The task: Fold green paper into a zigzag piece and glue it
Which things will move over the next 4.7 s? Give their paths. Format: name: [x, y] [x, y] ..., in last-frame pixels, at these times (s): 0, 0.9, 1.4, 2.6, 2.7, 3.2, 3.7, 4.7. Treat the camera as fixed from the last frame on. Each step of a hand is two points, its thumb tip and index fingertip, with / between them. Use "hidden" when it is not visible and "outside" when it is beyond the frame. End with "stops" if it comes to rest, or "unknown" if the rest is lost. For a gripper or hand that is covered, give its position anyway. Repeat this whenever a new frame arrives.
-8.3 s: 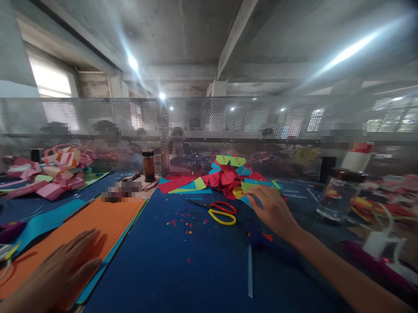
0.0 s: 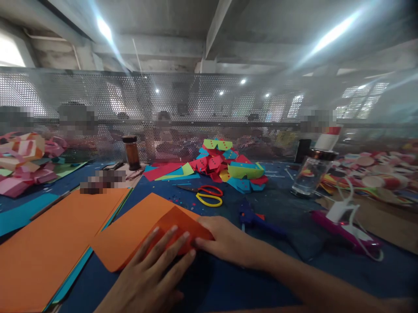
left hand: [176, 278]/[197, 255] [180, 281]/[191, 240] [179, 275]/[188, 238] [178, 274]/[189, 229] [178, 272]/[188, 228] [176, 266]/[185, 233] [176, 264]/[184, 232] [177, 262]/[183, 230]
right hand: [193, 241]/[198, 239] [213, 229]/[207, 225] [213, 227]/[211, 228] [218, 228]/[216, 229] [219, 227]/[216, 228] [223, 221]/[218, 223] [223, 226]/[218, 228] [223, 226]/[219, 227]

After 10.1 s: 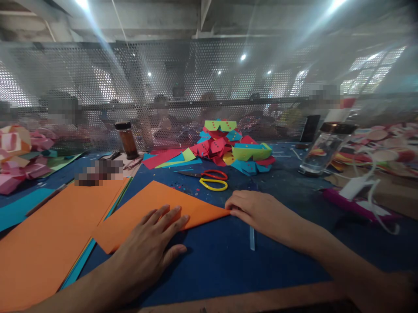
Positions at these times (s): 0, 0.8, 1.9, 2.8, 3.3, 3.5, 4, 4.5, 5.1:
left hand: [184, 247]/[189, 218] [185, 246]/[188, 219] [179, 234]/[183, 218] [175, 242]/[185, 236] [176, 244]/[184, 239] stops
right hand: [232, 209]/[229, 213] [202, 230]/[190, 225] [202, 234]/[187, 230] [198, 233]/[189, 232] [191, 226]/[192, 224] [192, 227]/[191, 224] [204, 223]/[203, 222] [221, 217]/[219, 217] [235, 213]/[228, 216]

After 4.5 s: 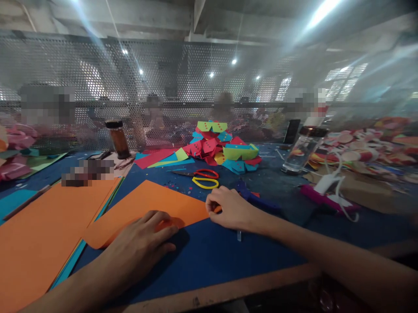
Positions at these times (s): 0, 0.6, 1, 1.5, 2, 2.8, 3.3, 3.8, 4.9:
left hand: [172, 241]/[180, 232] [172, 242]/[179, 233] [172, 241]/[180, 233] [173, 243]/[177, 235] [167, 247]/[174, 234] [146, 255]/[160, 235] [128, 261]/[145, 238] [114, 265]/[130, 240] [99, 264]/[114, 243]
right hand: [213, 213]/[211, 213] [225, 208]/[220, 211] [225, 202]/[215, 208] [198, 217]/[192, 222] stops

